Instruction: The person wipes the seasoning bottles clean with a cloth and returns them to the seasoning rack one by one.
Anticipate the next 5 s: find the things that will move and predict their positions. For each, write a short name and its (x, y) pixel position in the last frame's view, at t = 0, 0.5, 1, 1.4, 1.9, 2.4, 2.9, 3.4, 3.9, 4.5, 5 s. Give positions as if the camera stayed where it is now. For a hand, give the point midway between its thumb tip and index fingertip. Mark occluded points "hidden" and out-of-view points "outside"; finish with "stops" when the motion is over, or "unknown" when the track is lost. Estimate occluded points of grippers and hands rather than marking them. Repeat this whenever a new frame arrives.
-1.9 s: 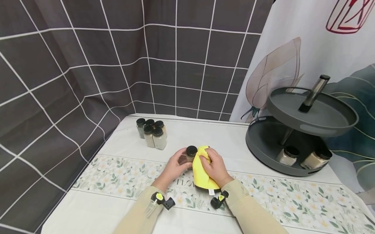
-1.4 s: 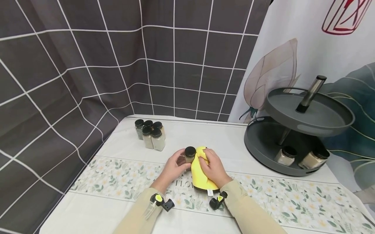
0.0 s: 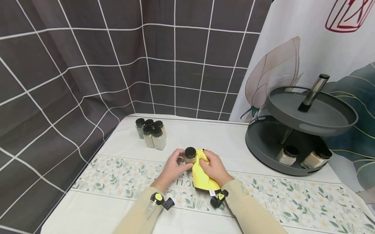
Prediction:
black-capped bottle of tan seasoning: (190, 156) (190, 156) (190, 155) (189, 155) (185, 155) (186, 154) (186, 156) (189, 156) (189, 156) (184, 154) (183, 151)
left hand: (192, 159) (193, 159) (192, 159) (192, 159) (188, 155) (187, 155) (187, 155) (191, 158) (192, 158) (186, 153) (183, 148)

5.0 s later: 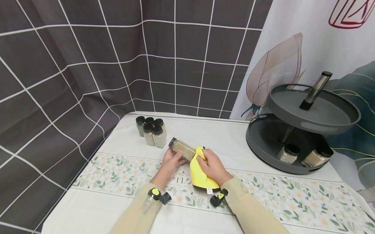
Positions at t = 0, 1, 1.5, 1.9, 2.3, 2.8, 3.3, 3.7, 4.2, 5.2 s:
black-capped bottle of tan seasoning: (183, 149) (184, 149) (183, 149) (188, 151) (188, 153) (189, 156) (185, 154) (180, 149) (179, 146) (219, 133)
yellow cleaning cloth: (200, 172) (201, 176) (202, 174) (201, 173) (201, 171) (201, 173) (202, 174) (205, 172) (212, 175) (214, 171)
left hand: (184, 146) (185, 148) (184, 148) (191, 154) (191, 155) (191, 153) (186, 150) (181, 145) (181, 146) (187, 149)
right hand: (200, 159) (199, 161) (201, 159) (200, 156) (199, 156) (200, 158) (198, 161) (203, 155) (204, 159) (223, 131)

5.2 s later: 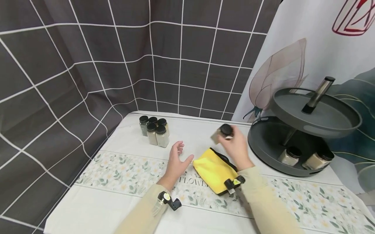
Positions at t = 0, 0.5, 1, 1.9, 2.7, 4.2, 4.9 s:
black-capped bottle of tan seasoning: (222, 134) (263, 135) (265, 140) (284, 153) (292, 157) stops
black-capped bottle of beige seasoning: (152, 134) (152, 134) (152, 134) (152, 134) (152, 135) (150, 147) (182, 159)
left hand: (190, 149) (189, 150) (190, 151) (190, 152) (156, 136) (152, 148) (182, 158)
right hand: (226, 133) (271, 135) (272, 140) (289, 151) (262, 144) (228, 161) (204, 167)

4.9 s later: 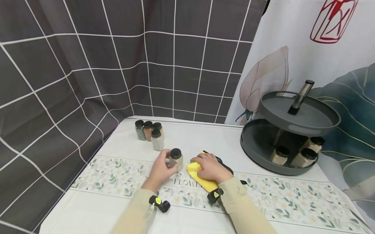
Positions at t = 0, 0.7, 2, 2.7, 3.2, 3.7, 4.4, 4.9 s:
yellow cleaning cloth: (206, 175) (215, 168) (212, 173) (204, 165) (206, 173) (207, 177) stops
black-capped bottle of beige seasoning: (176, 160) (195, 159) (195, 161) (192, 158) (195, 155) stops
left hand: (177, 159) (198, 161) (202, 162) (198, 159) (198, 156) stops
right hand: (198, 167) (211, 151) (205, 154) (208, 145) (206, 152) (204, 157) (206, 155) (206, 160)

